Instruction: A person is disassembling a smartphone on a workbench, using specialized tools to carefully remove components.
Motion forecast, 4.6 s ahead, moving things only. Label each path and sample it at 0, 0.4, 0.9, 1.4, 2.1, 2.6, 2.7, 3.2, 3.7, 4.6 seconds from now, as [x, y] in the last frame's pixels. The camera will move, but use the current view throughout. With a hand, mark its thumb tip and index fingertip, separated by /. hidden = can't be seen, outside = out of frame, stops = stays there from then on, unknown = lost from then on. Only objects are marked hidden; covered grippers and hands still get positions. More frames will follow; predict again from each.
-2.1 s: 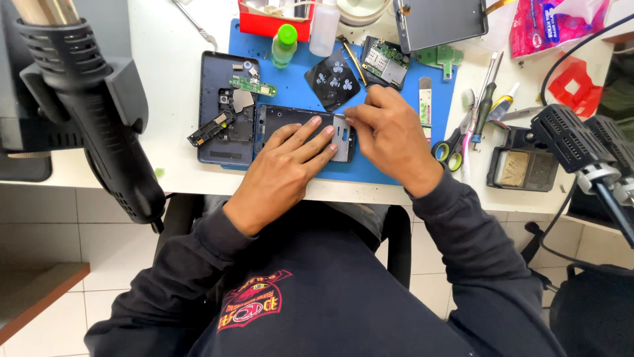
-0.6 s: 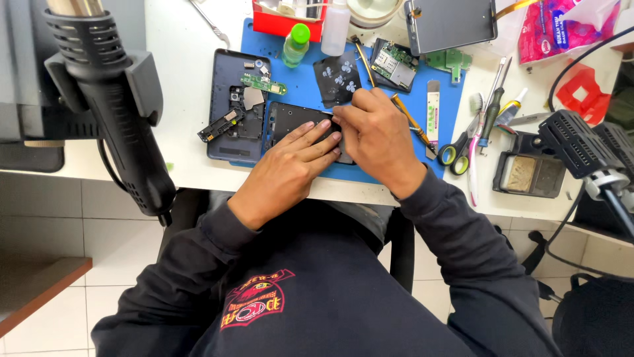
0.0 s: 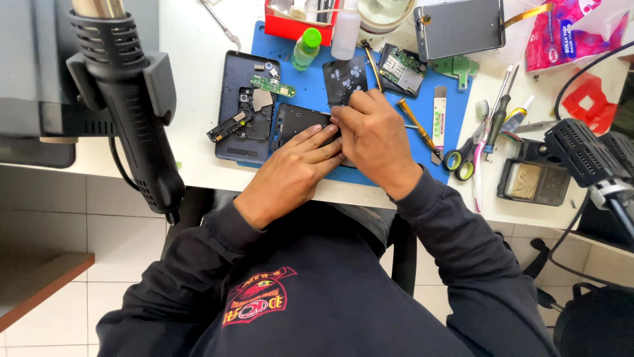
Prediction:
black phone midframe: [317, 138] [318, 139] [340, 146] stops
thin black-handled metal blade tool: [342, 119] [341, 119] [358, 127] [353, 124] [341, 120] [345, 123] [345, 123] [331, 118] [339, 118] [341, 121]
left hand: [324, 162]/[343, 158] [324, 163]/[341, 160] [348, 170]/[365, 168] [345, 173]/[359, 170] [342, 172]/[356, 172] stops
right hand: [340, 115]/[336, 115] [334, 113]/[334, 114] [360, 122]/[358, 123] [351, 120]/[350, 121] [342, 117]/[340, 118] [345, 121]/[343, 121] [344, 121]/[342, 120] [331, 116]/[332, 116] [338, 120]/[337, 118] [341, 120]/[339, 119]

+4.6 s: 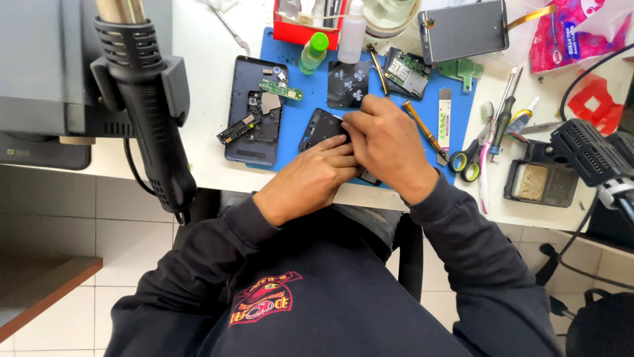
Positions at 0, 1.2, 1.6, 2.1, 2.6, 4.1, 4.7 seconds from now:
thin black-handled metal blade tool: [347, 122] [370, 131] [369, 132] [363, 130] [364, 129] [383, 131] [390, 146]
right hand: [347, 122]/[345, 120] [368, 129]/[366, 128] [368, 131]/[366, 129] [364, 127]/[359, 127] [362, 125]/[357, 125] [371, 124]/[366, 123] [384, 141]/[381, 139]

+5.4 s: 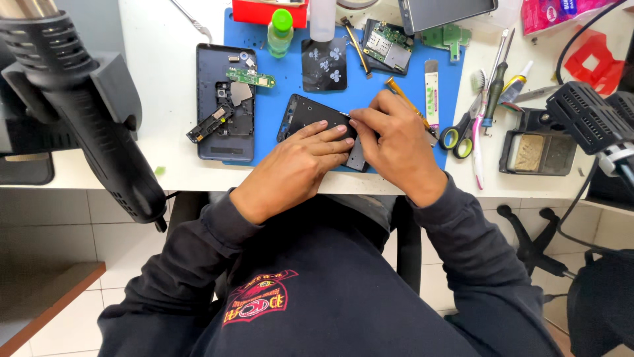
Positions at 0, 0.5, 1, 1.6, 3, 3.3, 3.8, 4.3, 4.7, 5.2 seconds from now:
black phone midframe: [326, 133] [324, 132] [325, 132] [324, 132] [322, 140] [322, 140] [323, 139] [319, 144] stops
thin black-handled metal blade tool: [361, 122] [355, 119] [346, 114] [364, 109] [307, 99] [311, 95] [361, 61] [351, 100] [374, 119] [370, 123]
left hand: [331, 160]/[350, 158] [331, 160]/[350, 158] [331, 160]/[349, 158] [333, 161]/[351, 158] [328, 165]/[339, 168] [328, 167]/[334, 172] [342, 182]/[338, 169] [344, 180]/[320, 172] [350, 166]/[340, 125] [345, 166]/[341, 129]
right hand: [357, 116]/[352, 116] [351, 115]/[347, 114] [345, 110]/[340, 109] [348, 105]/[344, 98] [304, 93]/[308, 92] [314, 86]/[316, 83] [338, 60]/[348, 69] [332, 111]/[331, 98] [359, 128]/[356, 105] [360, 119]/[358, 116]

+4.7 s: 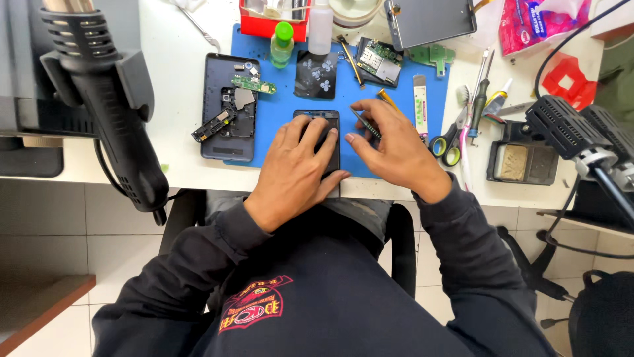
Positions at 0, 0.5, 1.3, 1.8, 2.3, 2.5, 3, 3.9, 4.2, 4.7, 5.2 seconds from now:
thin black-handled metal blade tool: [368, 126] [364, 130] [347, 125] [347, 125] [347, 125] [348, 127] [345, 124] [338, 117] stops
right hand: [354, 134]/[351, 113] [355, 126]/[353, 123] [350, 130]/[350, 132] [350, 127]/[351, 130] [345, 125]/[343, 127] [346, 127]/[345, 128] [343, 122]/[343, 124] [337, 117]/[337, 120] stops

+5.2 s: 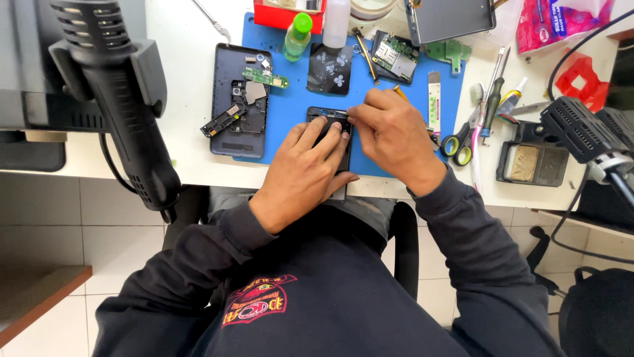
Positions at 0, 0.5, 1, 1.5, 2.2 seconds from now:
thin black-handled metal blade tool: [350, 115] [375, 120] [381, 111] [376, 106] [373, 103]
right hand: [350, 112]/[350, 117] [362, 115]/[359, 112] [364, 101]/[362, 99] [359, 111]/[354, 109] [355, 105]/[355, 110]

